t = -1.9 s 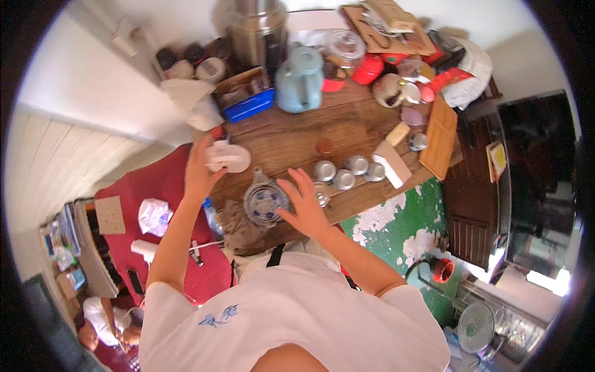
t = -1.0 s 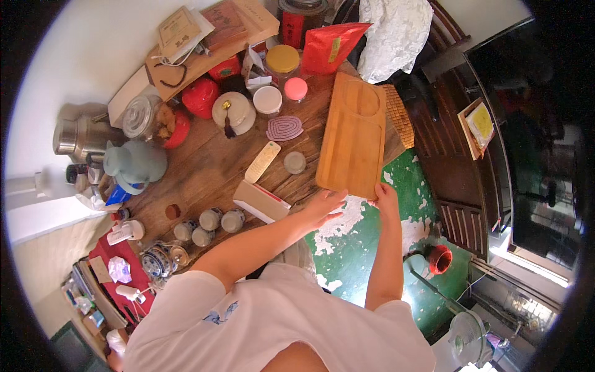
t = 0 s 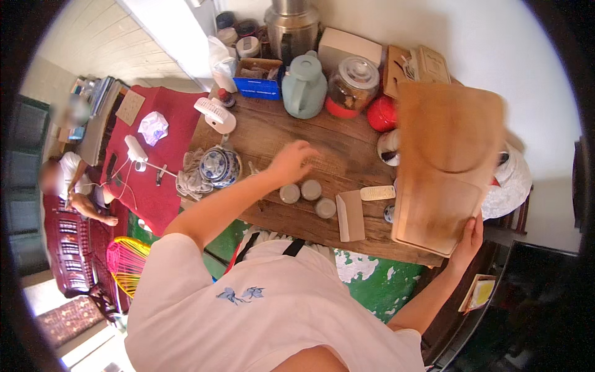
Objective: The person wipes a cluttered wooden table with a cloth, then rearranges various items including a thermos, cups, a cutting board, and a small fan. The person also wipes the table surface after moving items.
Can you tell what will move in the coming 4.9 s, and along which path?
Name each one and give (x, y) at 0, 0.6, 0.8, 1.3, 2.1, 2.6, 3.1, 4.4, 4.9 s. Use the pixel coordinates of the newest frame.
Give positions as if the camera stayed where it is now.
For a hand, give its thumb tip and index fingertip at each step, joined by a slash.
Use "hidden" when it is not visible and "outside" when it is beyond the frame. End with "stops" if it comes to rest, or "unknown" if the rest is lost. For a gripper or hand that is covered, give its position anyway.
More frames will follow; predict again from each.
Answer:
bamboo tea tray: (446, 166) (356, 158) (324, 148) (304, 146) (316, 145) (323, 152) (323, 148) (307, 149) (311, 149)
small jar with brown lid: (270, 139) (243, 120) (182, 124) (205, 137) stops
left hand: (307, 169)/(316, 152) (244, 130)/(244, 113) (187, 132)/(182, 116) (212, 147)/(204, 127) (296, 104)/(295, 73) (286, 99)/(290, 63) (280, 99)/(271, 69) (258, 146)/(252, 142) (263, 149)/(252, 137)
right hand: (471, 219)/(475, 207) (403, 175)/(395, 158) (370, 159)/(359, 144) (345, 141)/(341, 130) (342, 137)/(337, 130) (377, 159)/(368, 146) (381, 158)/(374, 145) (367, 169)/(371, 163) (360, 170)/(369, 161)

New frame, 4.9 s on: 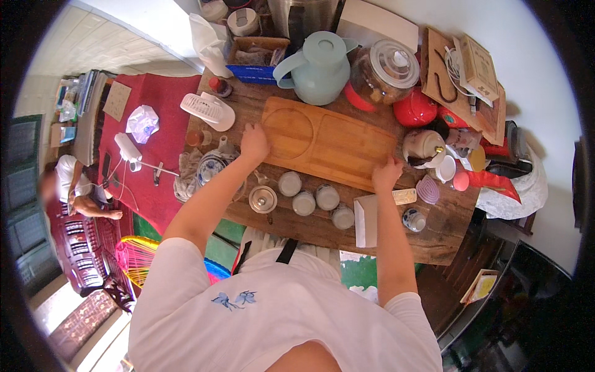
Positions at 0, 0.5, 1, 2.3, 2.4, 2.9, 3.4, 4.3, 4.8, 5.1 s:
blue and white porcelain teapot: (213, 170) (213, 170) (213, 170) (204, 176) (208, 175) (210, 160) (291, 136) stops
small grey teacup: (290, 183) (290, 183) (290, 183) (290, 183) (290, 183) (290, 183) (290, 183) (290, 181) (291, 177) (306, 178)
small grey teacup: (327, 197) (327, 197) (327, 197) (327, 197) (327, 197) (327, 197) (327, 197) (326, 194) (326, 191) (346, 154)
left hand: (270, 142)/(257, 127) (268, 146)/(265, 124) (263, 147)/(258, 128) (231, 201)/(203, 186) (231, 195)/(212, 187) (231, 191)/(208, 163) (283, 158)/(269, 128) (289, 199)/(304, 184) (285, 194)/(302, 180) (297, 194)/(318, 180)
right hand: (380, 165)/(390, 155) (377, 173)/(392, 165) (373, 172)/(388, 160) (228, 171)/(245, 139) (229, 156)/(248, 133) (270, 133)/(272, 126) (350, 131)/(339, 127) (325, 203)/(330, 182) (323, 202)/(326, 180) (344, 162)/(351, 140)

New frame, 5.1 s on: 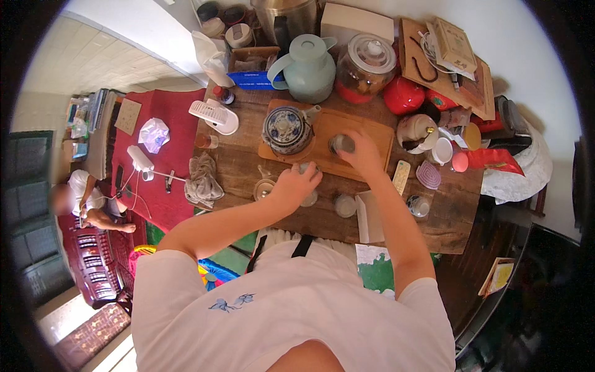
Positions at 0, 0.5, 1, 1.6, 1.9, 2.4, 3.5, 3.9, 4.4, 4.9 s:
small grey teacup: (306, 169) (324, 144) stops
small grey teacup: (310, 197) (310, 197) (310, 197) (310, 197) (310, 197) (310, 197) (353, 160) (350, 150) (348, 145) (348, 145)
small grey teacup: (342, 144) (328, 122) stops
small grey teacup: (345, 206) (345, 206) (345, 206) (345, 206) (345, 206) (345, 206) (352, 127) stops
blue-patterned teacup: (418, 206) (418, 206) (418, 206) (418, 206) (418, 206) (418, 206) (418, 206) (418, 206) (419, 205) (375, 142)
left hand: (300, 187)/(318, 172) (326, 158)/(333, 142) (326, 194)/(329, 173) (290, 164)/(297, 126) (276, 133)/(270, 120) (266, 128)/(254, 116) (346, 164)/(352, 150) (342, 160)/(350, 141) (343, 171)/(354, 147) (213, 161)/(195, 152)
right hand: (341, 153)/(346, 132) (329, 131)/(326, 111) (354, 177)/(359, 163) (318, 151)/(311, 145) (305, 115)/(302, 101) (322, 115)/(320, 104) (350, 140)/(348, 116) (376, 141)/(380, 125) (411, 212)/(427, 198) (375, 152)/(381, 129)

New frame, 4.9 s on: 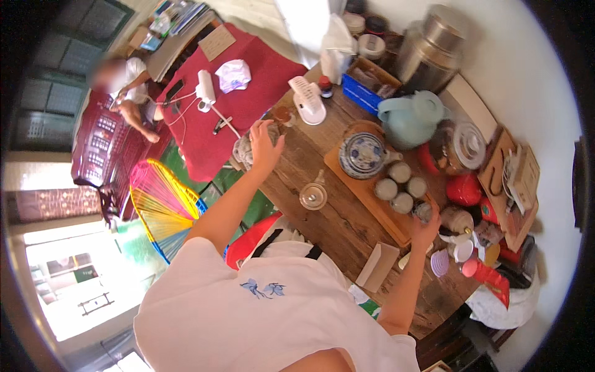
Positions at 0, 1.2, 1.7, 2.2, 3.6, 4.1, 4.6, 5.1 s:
blue-patterned teacup: (423, 211) (421, 195) stops
small glass teapot: (313, 195) (400, 244) (420, 232) (413, 217) stops
cream remote control: (405, 260) (405, 260) (405, 260) (405, 260) (405, 260) (405, 260) (419, 245) (423, 222)
left hand: (282, 138)/(271, 120) (394, 240)/(402, 214) (362, 249)/(373, 230) (328, 169)/(317, 150) (320, 157)/(312, 141) (314, 153)/(311, 135) (316, 176)/(310, 154) (337, 205)/(338, 180)
right hand: (416, 217)/(433, 202) (384, 244)/(405, 237) (415, 227)/(418, 226) (417, 241)/(415, 241) (416, 227)/(406, 230) (407, 230)/(404, 229) (401, 248)/(415, 252) (406, 224)/(423, 228)

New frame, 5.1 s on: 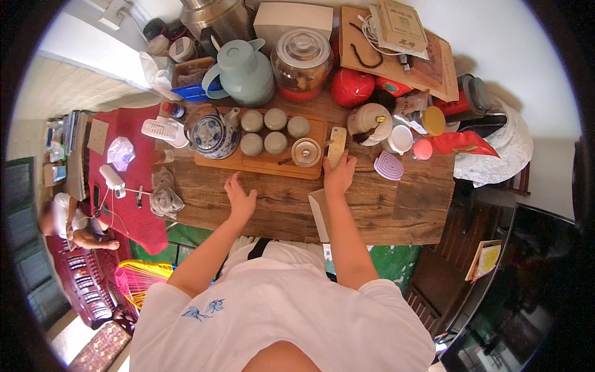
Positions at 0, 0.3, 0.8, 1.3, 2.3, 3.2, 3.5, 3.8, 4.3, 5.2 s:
small jar with brown lid: (162, 156) (162, 156) (162, 156) (162, 156) (162, 156) (162, 156) (162, 156) (167, 157) (149, 126) (165, 107)
small white desk fan: (165, 131) (165, 131) (165, 131) (165, 131) (165, 131) (165, 131) (165, 131) (165, 131) (165, 143) (171, 144)
small open cardboard box: (320, 215) (320, 215) (320, 215) (320, 215) (348, 210) (368, 171) (357, 171) (364, 173) stops
left hand: (252, 191)/(237, 172) (269, 195)/(259, 173) (272, 193)/(262, 171) (271, 192)/(260, 172) (338, 219)/(339, 198) (321, 197)/(326, 186) (180, 184)/(171, 174) (174, 161)/(158, 147) (156, 129)/(146, 118) (152, 132)/(138, 119)
right hand: (327, 160)/(346, 151) (327, 160)/(349, 149) (365, 171)/(389, 163) (370, 180)/(392, 160) (351, 209)/(361, 204) (372, 167)/(387, 162) (356, 167)/(375, 158) (209, 155)/(205, 135) (179, 150)/(172, 131) (188, 149)/(179, 130)

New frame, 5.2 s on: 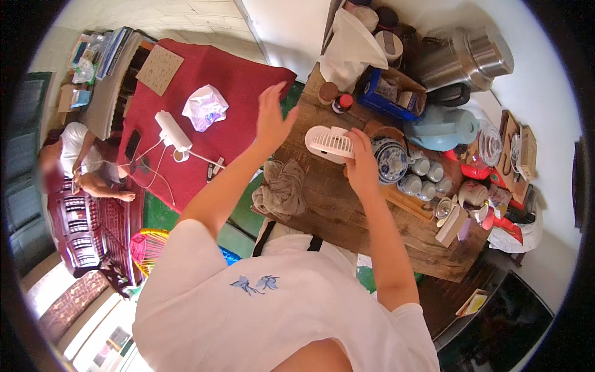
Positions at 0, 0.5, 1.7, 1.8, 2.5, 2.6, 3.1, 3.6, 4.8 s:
grey-brown wiping cloth: (280, 189) (280, 182) (449, 259) (458, 261) (436, 263) (423, 261) (418, 255) hidden hidden
left hand: (296, 111)/(282, 84) (278, 211)/(275, 188) (424, 263)/(439, 260) (438, 264)/(452, 262) (412, 266)/(423, 260) (397, 261)/(408, 254) (432, 245)/(443, 234) (467, 297)/(474, 287) (460, 301)/(460, 287)
right hand: (349, 160)/(348, 134) (284, 213)/(283, 188) (425, 261)/(441, 257) (435, 261)/(450, 259) (415, 272)/(425, 259) (407, 273)/(414, 258) (451, 284)/(449, 279) (456, 314)/(450, 311) (449, 313)/(441, 314)

